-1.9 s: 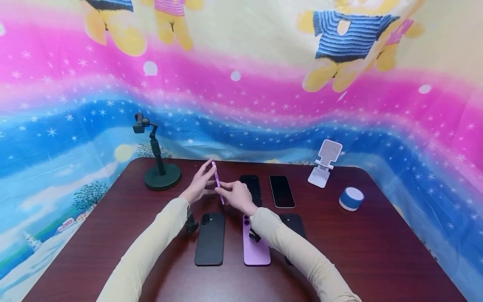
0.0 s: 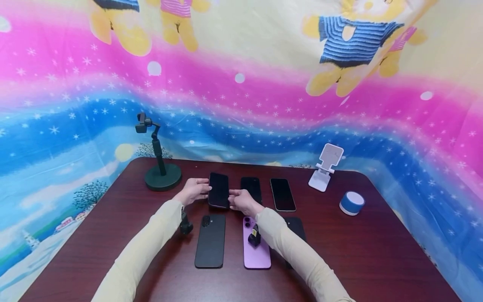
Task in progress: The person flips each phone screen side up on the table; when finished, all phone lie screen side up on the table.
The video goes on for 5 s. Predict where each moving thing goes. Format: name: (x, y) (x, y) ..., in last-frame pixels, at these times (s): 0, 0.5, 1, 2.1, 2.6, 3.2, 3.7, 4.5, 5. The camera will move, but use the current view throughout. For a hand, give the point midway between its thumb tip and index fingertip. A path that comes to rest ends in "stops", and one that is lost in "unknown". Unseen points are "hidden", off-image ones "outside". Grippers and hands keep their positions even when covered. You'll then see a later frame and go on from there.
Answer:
left hand: (206, 183) (207, 184) (206, 186) (207, 189) (206, 190) (204, 191) (221, 184) (272, 206) (278, 219)
right hand: (225, 194) (222, 197) (222, 201) (222, 200) (221, 199) (222, 199) (239, 203) (292, 224) (306, 246)

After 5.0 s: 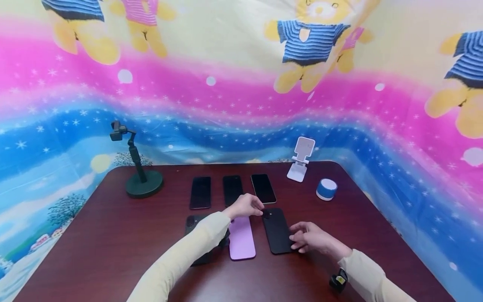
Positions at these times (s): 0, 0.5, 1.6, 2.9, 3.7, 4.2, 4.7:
left hand: (259, 211) (261, 212) (260, 211) (264, 208) (268, 201) stops
right hand: (285, 232) (288, 238) (287, 242) (278, 240) (275, 239) (275, 238) (274, 226)

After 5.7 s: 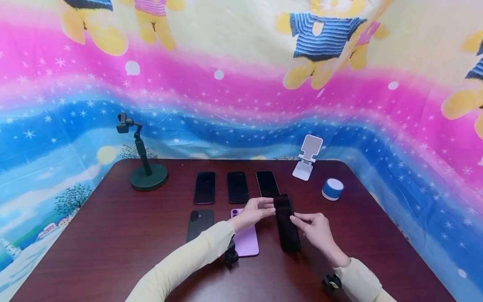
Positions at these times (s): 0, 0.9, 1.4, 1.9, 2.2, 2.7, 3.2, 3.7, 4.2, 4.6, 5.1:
left hand: (271, 205) (268, 206) (268, 211) (267, 216) (266, 220) stops

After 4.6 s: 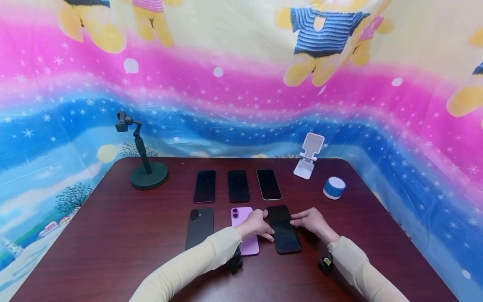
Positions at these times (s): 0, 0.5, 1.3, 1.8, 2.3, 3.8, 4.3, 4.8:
left hand: (267, 222) (268, 222) (266, 221) (248, 208) (233, 209) stops
right hand: (287, 220) (288, 220) (288, 217) (258, 242) (252, 247) (250, 247) (243, 240) (238, 239)

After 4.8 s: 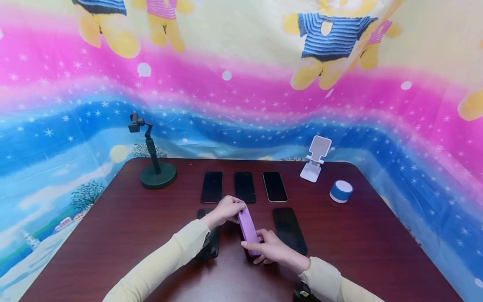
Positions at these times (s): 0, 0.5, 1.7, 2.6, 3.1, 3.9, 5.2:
purple smartphone: (248, 229) (249, 225) (258, 226) (254, 227) (251, 231) (249, 235) (249, 235)
left hand: (242, 207) (244, 203) (243, 202) (238, 209) (235, 212) (234, 223) (234, 225)
right hand: (244, 239) (246, 239) (249, 216) (259, 215) (257, 220) (255, 224) (252, 223)

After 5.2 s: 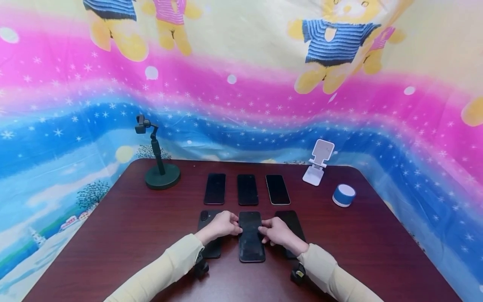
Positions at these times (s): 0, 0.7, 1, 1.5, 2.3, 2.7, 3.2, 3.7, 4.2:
left hand: (237, 226) (237, 226) (236, 226) (219, 214) (199, 208) (201, 209) (200, 210) (200, 211) (204, 210)
right hand: (255, 224) (256, 224) (256, 225) (242, 234) (215, 253) stops

